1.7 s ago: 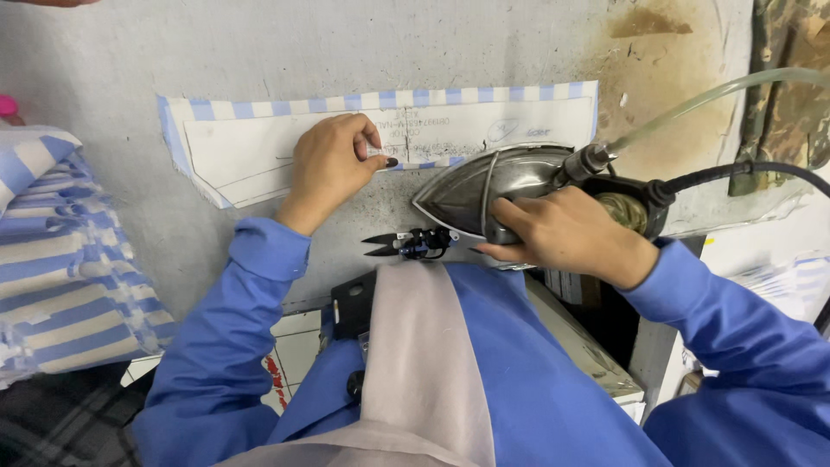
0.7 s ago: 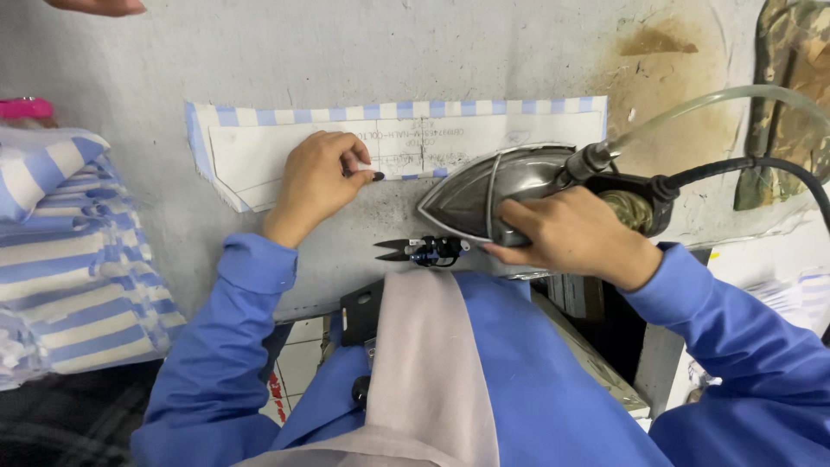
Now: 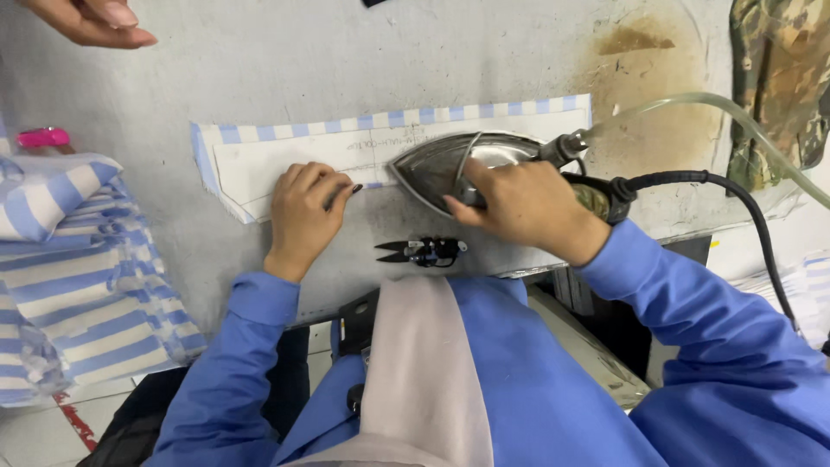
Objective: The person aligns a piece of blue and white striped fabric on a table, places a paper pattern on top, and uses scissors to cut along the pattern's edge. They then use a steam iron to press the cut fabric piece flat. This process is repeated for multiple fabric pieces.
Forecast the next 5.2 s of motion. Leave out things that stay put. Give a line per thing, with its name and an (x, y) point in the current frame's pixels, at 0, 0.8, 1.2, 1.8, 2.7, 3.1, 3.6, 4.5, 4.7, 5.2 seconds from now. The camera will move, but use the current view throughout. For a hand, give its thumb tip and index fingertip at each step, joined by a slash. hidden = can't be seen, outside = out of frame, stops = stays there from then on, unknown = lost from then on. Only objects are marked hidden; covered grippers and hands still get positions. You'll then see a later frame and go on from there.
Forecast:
steel steam iron: (493, 179) (435, 186) (485, 184) (400, 182) stops
white paper collar pattern: (389, 152) (364, 145) (379, 153) (290, 155) stops
left hand: (350, 185)/(346, 184) (334, 207)/(313, 187) (333, 190)/(325, 178) (239, 178)/(236, 172) (187, 173)/(181, 163) (183, 173)/(180, 162) (180, 173)/(178, 163) (182, 172)/(178, 163) (184, 170)/(179, 160) (184, 170)/(183, 166)
right hand: (449, 212)/(479, 186) (381, 224)/(417, 197) (453, 221)/(481, 202) (344, 220)/(379, 193) (335, 216)/(376, 194) (336, 213)/(376, 193) (335, 209)/(375, 190) (337, 210)/(379, 191) (337, 209)/(379, 190) (336, 216)/(382, 191)

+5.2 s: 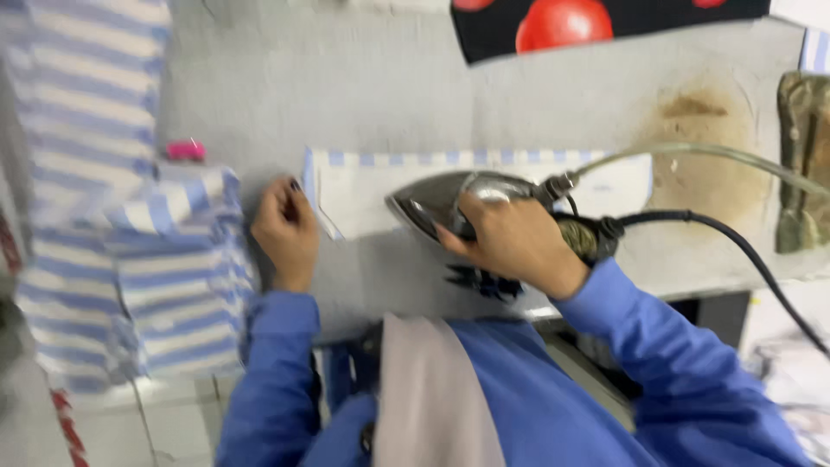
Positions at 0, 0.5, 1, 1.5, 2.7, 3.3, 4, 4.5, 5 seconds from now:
steel steam iron: (480, 211) (484, 214) (489, 223) (487, 209) (745, 177) stops
white paper collar pattern: (386, 182) (386, 182) (386, 182) (386, 182) (386, 182) (561, 44) (455, 285) stops
blue and white striped fabric piece: (166, 205) (166, 205) (166, 205) (166, 205) (166, 205) (166, 205) (175, 192) (284, 261) (553, 168)
left hand: (290, 187)/(289, 184) (289, 186)/(288, 178) (304, 184)/(294, 177) (323, 187)/(301, 171) (332, 236)/(329, 208) (330, 235)/(320, 204) (160, 185)/(134, 174) (297, 224)/(284, 184) (301, 171)/(285, 159)
right hand: (436, 237)/(475, 219) (439, 229)/(472, 218) (438, 231)/(470, 216) (436, 201)/(466, 185) (652, 152)/(647, 135) (602, 113)/(611, 100) (489, 281)/(469, 245) (361, 228)/(365, 132) outside

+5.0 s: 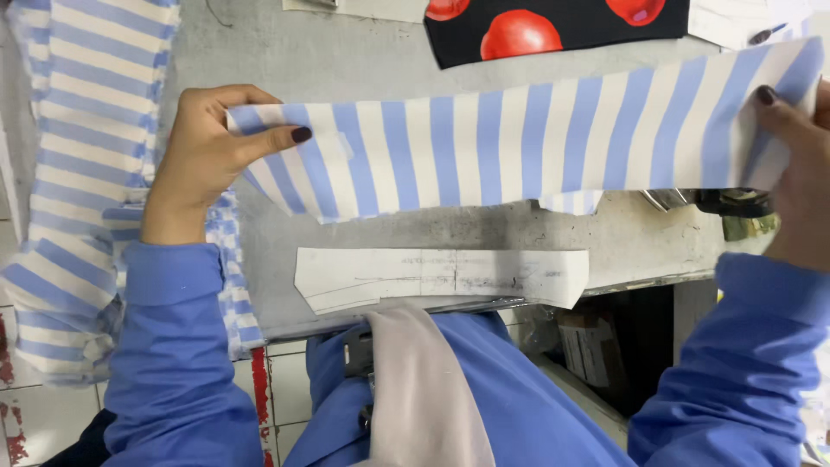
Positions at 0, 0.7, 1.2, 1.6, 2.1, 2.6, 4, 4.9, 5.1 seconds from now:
blue and white striped fabric piece: (519, 143) (448, 222) (591, 152) (460, 180) (440, 180) (353, 259) (79, 156) (444, 268) (487, 270)
left hand: (309, 138)/(296, 129) (427, 140)/(424, 132) (413, 204)/(407, 194) (324, 184)/(315, 181) (422, 234)/(399, 185) (343, 290)/(320, 260) (9, 171)/(16, 167) (440, 234)/(440, 202) (445, 241)/(435, 192)
right hand: (754, 104)/(762, 90) (463, 274)/(438, 255) (733, 90)/(731, 54) (585, 183)/(612, 171) (480, 182)/(482, 165) (364, 274)/(377, 273) (104, 198)/(56, 130) (464, 327)/(458, 326) (540, 355)/(541, 343)

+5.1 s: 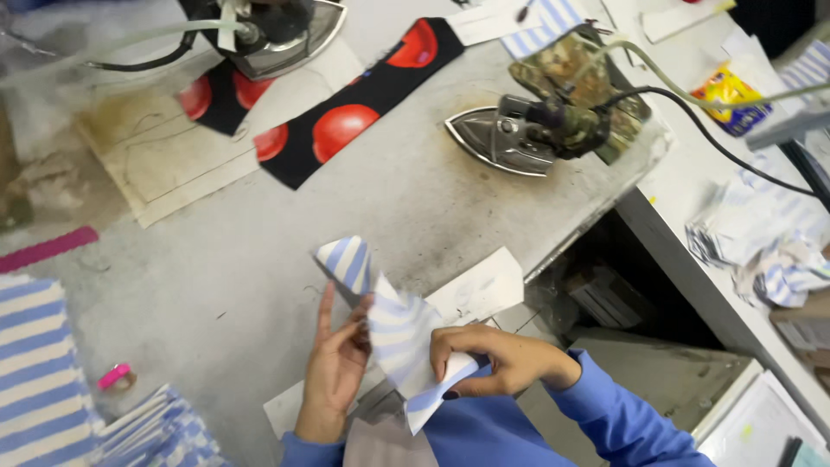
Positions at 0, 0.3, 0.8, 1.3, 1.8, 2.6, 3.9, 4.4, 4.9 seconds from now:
blue and white striped fabric piece: (396, 331) (446, 342) (459, 303) (479, 258) (467, 264) (480, 262) (379, 292) (402, 280) (405, 276)
left hand: (358, 323)/(332, 284) (405, 322)/(414, 316) (334, 284)/(311, 287) (404, 264)/(382, 240) (407, 250)/(397, 234) (407, 250)/(396, 235) (291, 376)/(292, 416) (312, 351)/(307, 345) (281, 347)/(266, 353)
right hand: (446, 392)/(442, 381) (500, 374)/(482, 370) (605, 317)/(575, 319) (547, 264)/(552, 238) (547, 273)/(549, 273) (565, 273)/(575, 275) (463, 194)/(454, 186) (485, 195)/(478, 181) (531, 182)/(521, 166)

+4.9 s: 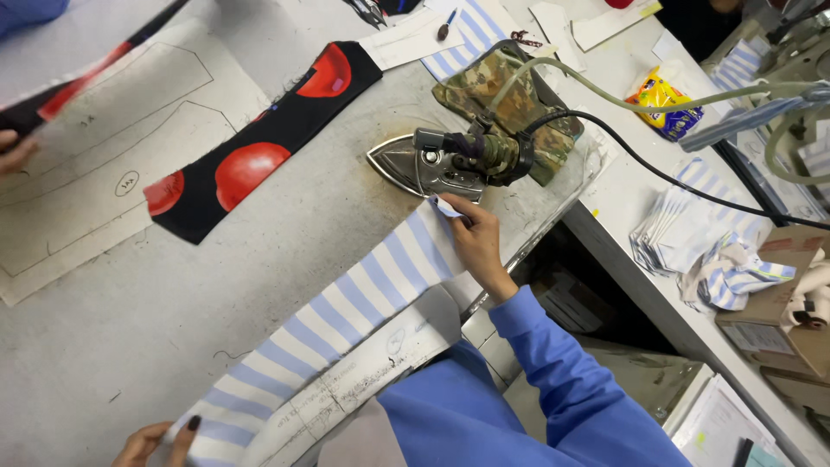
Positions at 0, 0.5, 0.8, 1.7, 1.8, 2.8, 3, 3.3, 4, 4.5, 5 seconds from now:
white paper collar pattern: (353, 379) (353, 379) (353, 379) (353, 379) (353, 379) (353, 379) (353, 379) (353, 379) (365, 387) (296, 314) (292, 320)
blue and white striped fabric piece: (324, 327) (280, 325) (276, 328) (281, 320) (279, 322) (274, 324) (272, 325) (266, 330) (254, 304) stops
left hand: (194, 420)/(178, 428) (140, 419)/(135, 426) (115, 429)/(113, 430) (113, 420)/(110, 428) (111, 423)/(106, 431) (105, 432)/(104, 435) (105, 434)/(102, 435) (94, 439)/(84, 441) outside (134, 440)/outside (128, 441)/outside
right hand: (449, 214)/(436, 199) (380, 220)/(373, 201) (387, 215)/(372, 202) (390, 240)/(388, 227) (388, 249)/(379, 234) (374, 264)/(335, 251) (365, 267)/(329, 261) (345, 286)/(312, 286) (433, 317)/(442, 294) (388, 220)/(392, 206) (389, 228)/(394, 216)

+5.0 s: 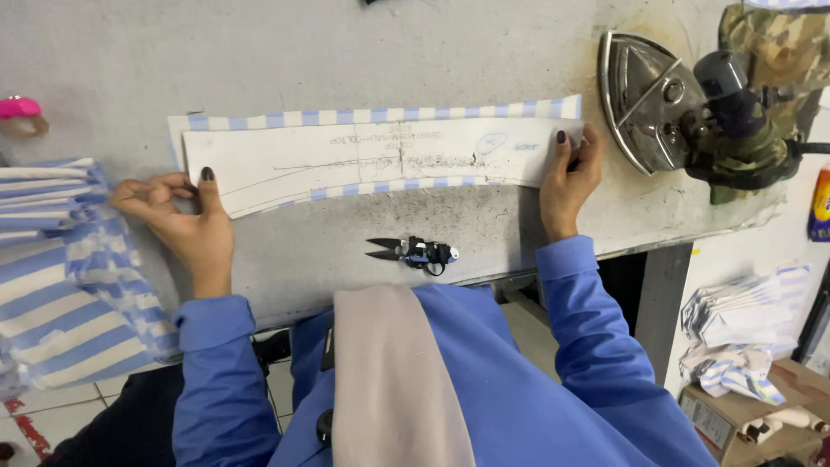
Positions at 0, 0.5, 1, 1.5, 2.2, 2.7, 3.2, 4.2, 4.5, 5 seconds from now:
left hand: (204, 172)/(155, 186) (211, 174)/(175, 186) (210, 171)/(172, 186) (209, 175)/(171, 185) (207, 176)/(174, 184) (204, 177)/(165, 173) (198, 177)/(161, 181) (206, 174)/(180, 174) stops
right hand: (566, 138)/(580, 128) (570, 144)/(577, 140) (564, 139)/(570, 145) (561, 138)/(570, 145) (564, 142)/(578, 131) (549, 140)/(559, 123) (547, 140)/(563, 126) (542, 144)/(565, 127) (540, 146)/(565, 130) (501, 189)/(491, 156)

